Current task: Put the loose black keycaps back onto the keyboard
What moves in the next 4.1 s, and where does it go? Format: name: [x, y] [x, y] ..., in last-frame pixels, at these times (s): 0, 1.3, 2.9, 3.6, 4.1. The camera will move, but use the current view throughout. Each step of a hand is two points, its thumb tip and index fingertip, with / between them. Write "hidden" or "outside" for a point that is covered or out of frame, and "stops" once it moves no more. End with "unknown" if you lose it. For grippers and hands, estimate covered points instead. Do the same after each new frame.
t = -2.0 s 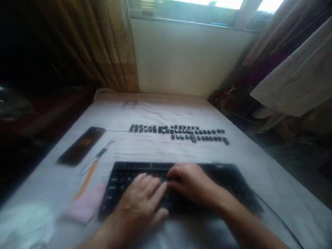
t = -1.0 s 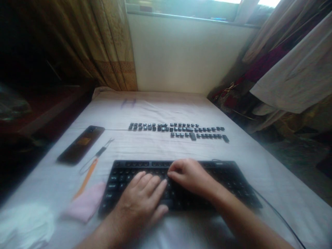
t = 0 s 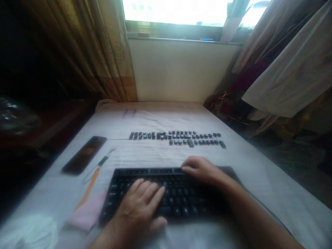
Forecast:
black keyboard: [176, 194] [176, 194] [176, 194] [168, 192] [170, 193]
small black keycap: [171, 142] [171, 142] [171, 142] [170, 144] [171, 184]
left hand: [167, 214]/[165, 190] [96, 149]/[90, 146] unknown
right hand: [183, 168]/[181, 170] [180, 168]/[178, 171] [177, 143]/[174, 145] [172, 146]/[171, 145] [173, 189]/[171, 186]

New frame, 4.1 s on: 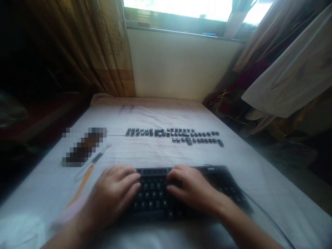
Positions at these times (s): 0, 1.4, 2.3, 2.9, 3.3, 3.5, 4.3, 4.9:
small black keycap: [174, 140] [174, 140] [174, 140] [174, 140] [174, 140] [174, 140] [174, 155] [171, 184]
left hand: [136, 181]/[140, 177] [164, 208]/[166, 191] [164, 208]/[166, 190] [164, 207]/[165, 190] [160, 203]/[163, 190] [158, 198]/[163, 190] [162, 205]/[164, 190] [160, 204]/[166, 193]
right hand: [170, 188]/[168, 184] [169, 182]/[167, 187] [167, 182]/[165, 187] [178, 161]/[178, 167] [179, 140]/[177, 142] [176, 140]/[174, 139] [176, 157]/[173, 156] [175, 189]/[171, 184]

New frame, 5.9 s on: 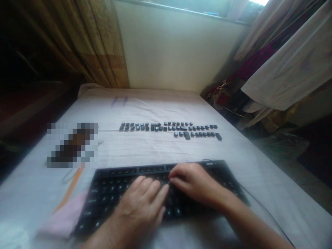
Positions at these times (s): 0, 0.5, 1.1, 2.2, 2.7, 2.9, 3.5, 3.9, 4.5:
black keyboard: [164, 193] [164, 193] [164, 193] [164, 193] [150, 189] [149, 186] [148, 192] stops
small black keycap: [176, 135] [176, 135] [176, 135] [176, 135] [176, 135] [176, 135] [176, 135] [172, 141] [162, 179]
left hand: [163, 201]/[170, 187] [165, 203]/[170, 187] [166, 204]/[169, 187] [158, 198]/[163, 186] unknown
right hand: [172, 178]/[168, 180] [172, 179]/[169, 182] [172, 179]/[169, 183] [177, 163]/[173, 166] [169, 159]/[167, 163] [180, 132]/[177, 131] [178, 137]/[176, 135] [175, 145]/[172, 143] [167, 182]/[163, 179]

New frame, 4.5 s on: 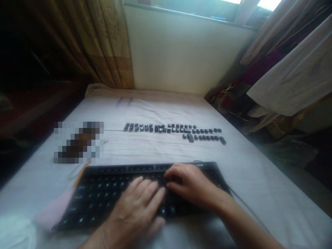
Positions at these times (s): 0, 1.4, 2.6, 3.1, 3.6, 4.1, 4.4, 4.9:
right hand: [170, 184]/[166, 181] [169, 185]/[164, 183] [167, 185]/[163, 185] [168, 182]/[163, 183] [166, 179]/[167, 182] [166, 179]/[165, 181] [167, 187]/[162, 182] [168, 178]/[165, 182]

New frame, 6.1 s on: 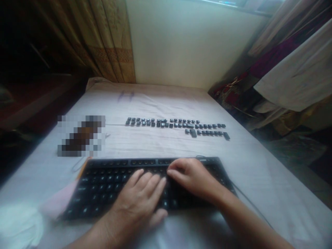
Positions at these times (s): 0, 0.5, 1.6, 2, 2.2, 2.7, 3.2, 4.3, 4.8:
small black keycap: [187, 131] [187, 131] [187, 131] [187, 131] [187, 131] [186, 131] [178, 157] [173, 174] [172, 175]
left hand: [167, 209]/[167, 182] [167, 207]/[166, 183] [167, 208]/[166, 183] [166, 204]/[165, 183] [156, 192]/[164, 184] [164, 201]/[165, 183] [168, 208]/[167, 183] [175, 211]/[173, 181] [174, 209]/[172, 181]
right hand: [169, 172]/[166, 175] [168, 173]/[165, 176] [171, 171]/[168, 175] [178, 163]/[177, 167] [189, 142]/[186, 144] [188, 132]/[187, 131] [181, 159]/[178, 156] [175, 174]/[170, 176] [174, 173]/[171, 176]

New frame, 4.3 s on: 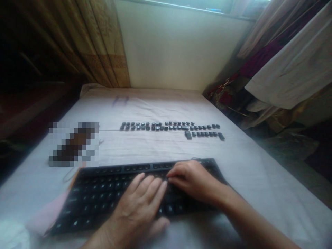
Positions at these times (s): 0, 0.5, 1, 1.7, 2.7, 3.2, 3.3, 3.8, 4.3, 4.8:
large black keycap: [188, 136] [188, 136] [188, 136] [188, 133] [179, 182] [180, 182] [179, 183] [178, 181] [177, 181] hidden
left hand: [171, 217]/[167, 185] [170, 215]/[167, 185] [159, 195]/[165, 185] [170, 214]/[167, 185] [172, 216]/[175, 191] [173, 216]/[177, 190] [173, 216]/[177, 190] [174, 220]/[178, 192] [174, 219]/[178, 191] [172, 215]/[176, 195]
right hand: [170, 178]/[165, 180] [169, 177]/[166, 180] [177, 162]/[173, 165] [191, 137]/[187, 131] [180, 190]/[173, 178] [180, 189]/[175, 181] [180, 189]/[175, 182] [182, 182]/[174, 177] [178, 179]/[178, 181] [199, 159]/[199, 165]

